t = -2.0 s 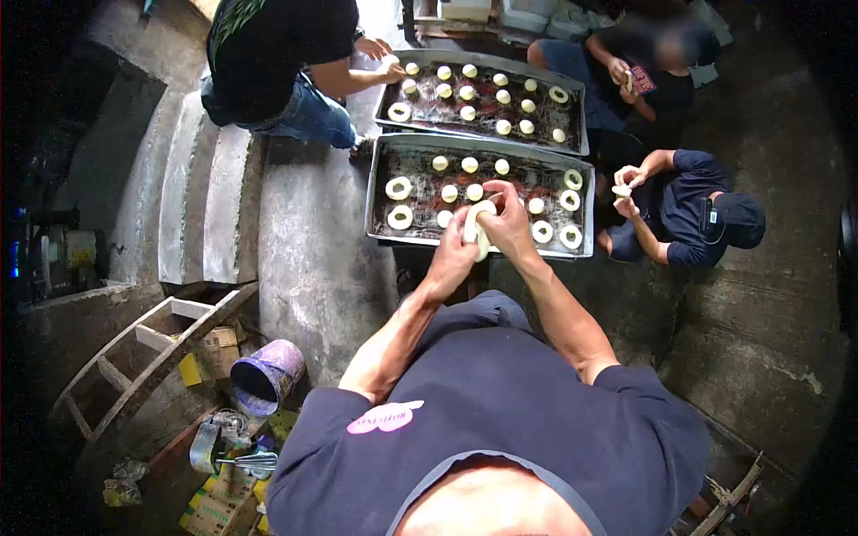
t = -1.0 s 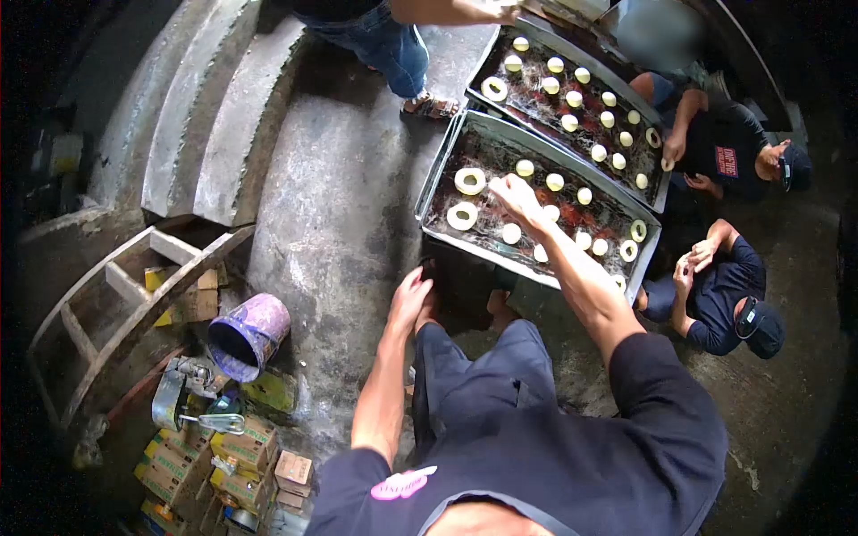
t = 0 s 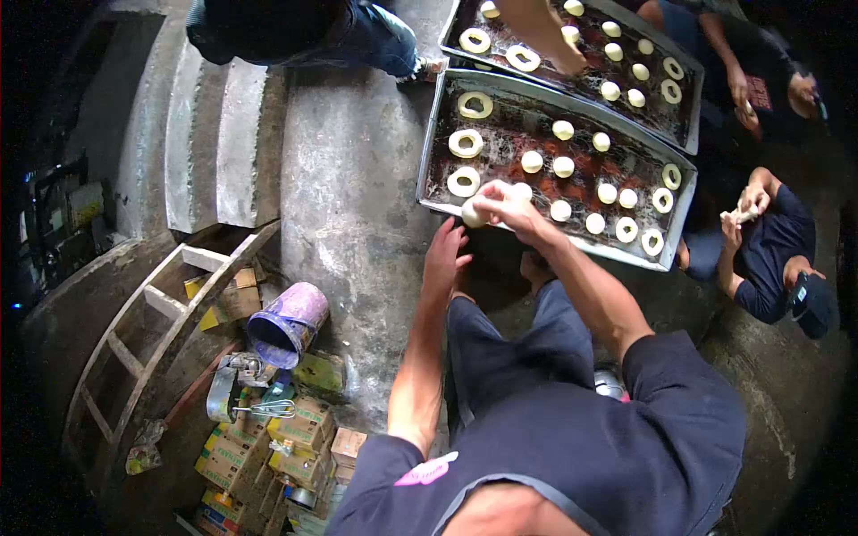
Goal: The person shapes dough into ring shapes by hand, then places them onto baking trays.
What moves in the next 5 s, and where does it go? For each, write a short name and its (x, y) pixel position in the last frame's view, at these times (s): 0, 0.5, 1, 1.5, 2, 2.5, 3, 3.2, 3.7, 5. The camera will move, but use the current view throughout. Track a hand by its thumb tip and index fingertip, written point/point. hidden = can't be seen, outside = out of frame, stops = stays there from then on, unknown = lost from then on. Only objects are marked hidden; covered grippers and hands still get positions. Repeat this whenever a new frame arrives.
pale dough piece: (476, 212) (551, 295) (501, 310) (521, 120) stops
pale dough piece: (532, 161) (532, 161) (532, 161) (532, 161) (532, 161) (526, 257) (518, 335) (505, 360) (511, 247) (511, 156)
pale dough piece: (521, 193) (521, 193) (521, 193) (521, 193) (521, 193) (521, 193) (521, 193) (521, 193) (521, 193) (497, 248)
left hand: (453, 235)/(454, 227) (543, 325)/(554, 267) (456, 287)/(462, 288) (416, 319)/(414, 311) (453, 325)/(451, 320) (522, 260)/(521, 238) (498, 369)/(515, 327) (484, 382)/(494, 368) (465, 267)/(460, 248) (495, 265)/(485, 235)
right hand: (480, 198)/(483, 196) (563, 290)/(572, 255) (533, 321)/(536, 317) (523, 104)/(522, 117) (533, 154)/(538, 148) (539, 269)/(535, 251) (544, 320)/(554, 300) (519, 369)/(521, 351) (517, 240)/(528, 238) (505, 276)/(512, 253)

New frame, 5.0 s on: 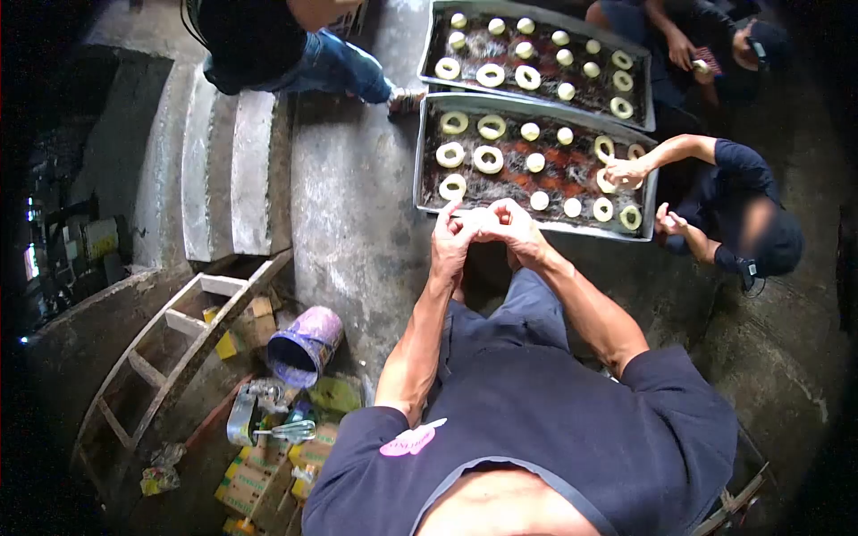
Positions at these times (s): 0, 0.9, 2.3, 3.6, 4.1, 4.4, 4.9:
pale dough piece: (480, 221) (506, 247) (491, 189) stops
pale dough piece: (539, 201) (539, 201) (486, 229) (534, 203) (535, 194) stops
pale dough piece: (535, 162) (535, 162) (535, 162) (535, 162) (535, 162) (524, 162) (498, 250)
left hand: (475, 223)/(466, 205) (474, 267)/(469, 250) (484, 236)/(470, 214) (440, 297)/(434, 289) (459, 303)/(455, 300) (473, 245)/(467, 240) (498, 257)/(495, 225)
right hand: (483, 227)/(488, 214) (504, 242)/(510, 247) (495, 234)/(490, 229) (542, 189)/(536, 200) (550, 173)/(559, 171) (514, 165)/(519, 165) (502, 245)/(508, 226)

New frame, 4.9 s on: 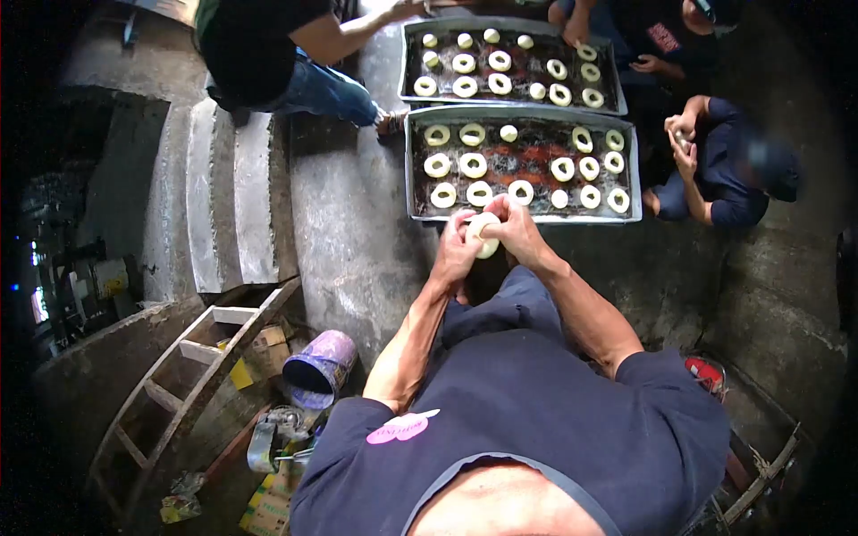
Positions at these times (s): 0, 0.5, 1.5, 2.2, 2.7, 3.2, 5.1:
pale dough piece: (483, 234) (453, 243) (515, 162) stops
pale dough piece: (508, 133) (508, 133) (508, 133) (473, 213) (477, 245) (471, 250) (507, 131)
left hand: (482, 239)/(477, 211) (438, 230)/(442, 227) (445, 325)/(441, 325) (467, 220)/(465, 218) (473, 254)/(470, 221) (458, 268)/(464, 266) (477, 350)/(474, 355)
right hand: (484, 227)/(487, 209) (471, 243)/(467, 247) (523, 150)/(525, 154) (478, 203)/(477, 190) (489, 243)/(491, 223) (486, 243)/(478, 234) (491, 41)/(487, 36)

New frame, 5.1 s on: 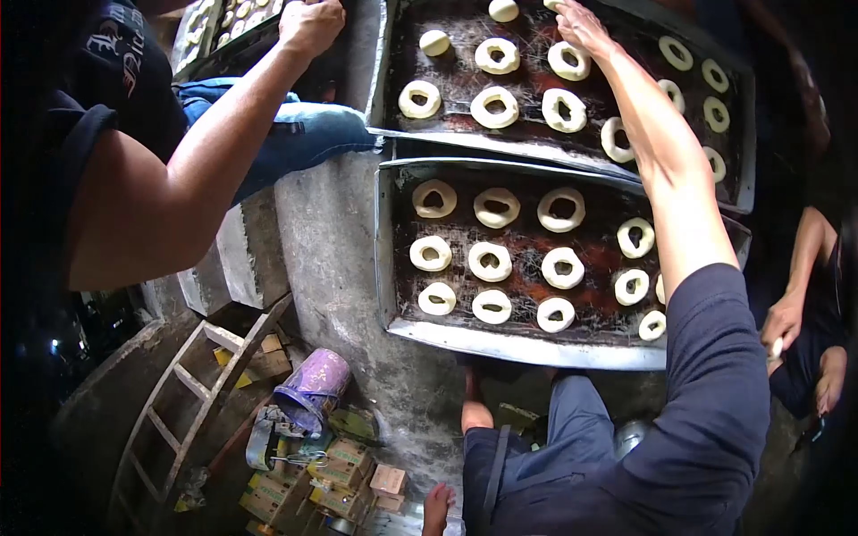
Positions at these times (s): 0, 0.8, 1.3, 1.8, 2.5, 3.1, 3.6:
pale dough piece: (554, 4) outside outside hidden hidden (732, 293) outside
left hand: (446, 488)/(444, 484) outside/(469, 518) outside outside outside (419, 472)/(421, 471) (442, 503)/(445, 503)
right hand: (556, 15)/(549, 4) outside/(483, 527) outside outside outside (661, 182)/(662, 178) outside

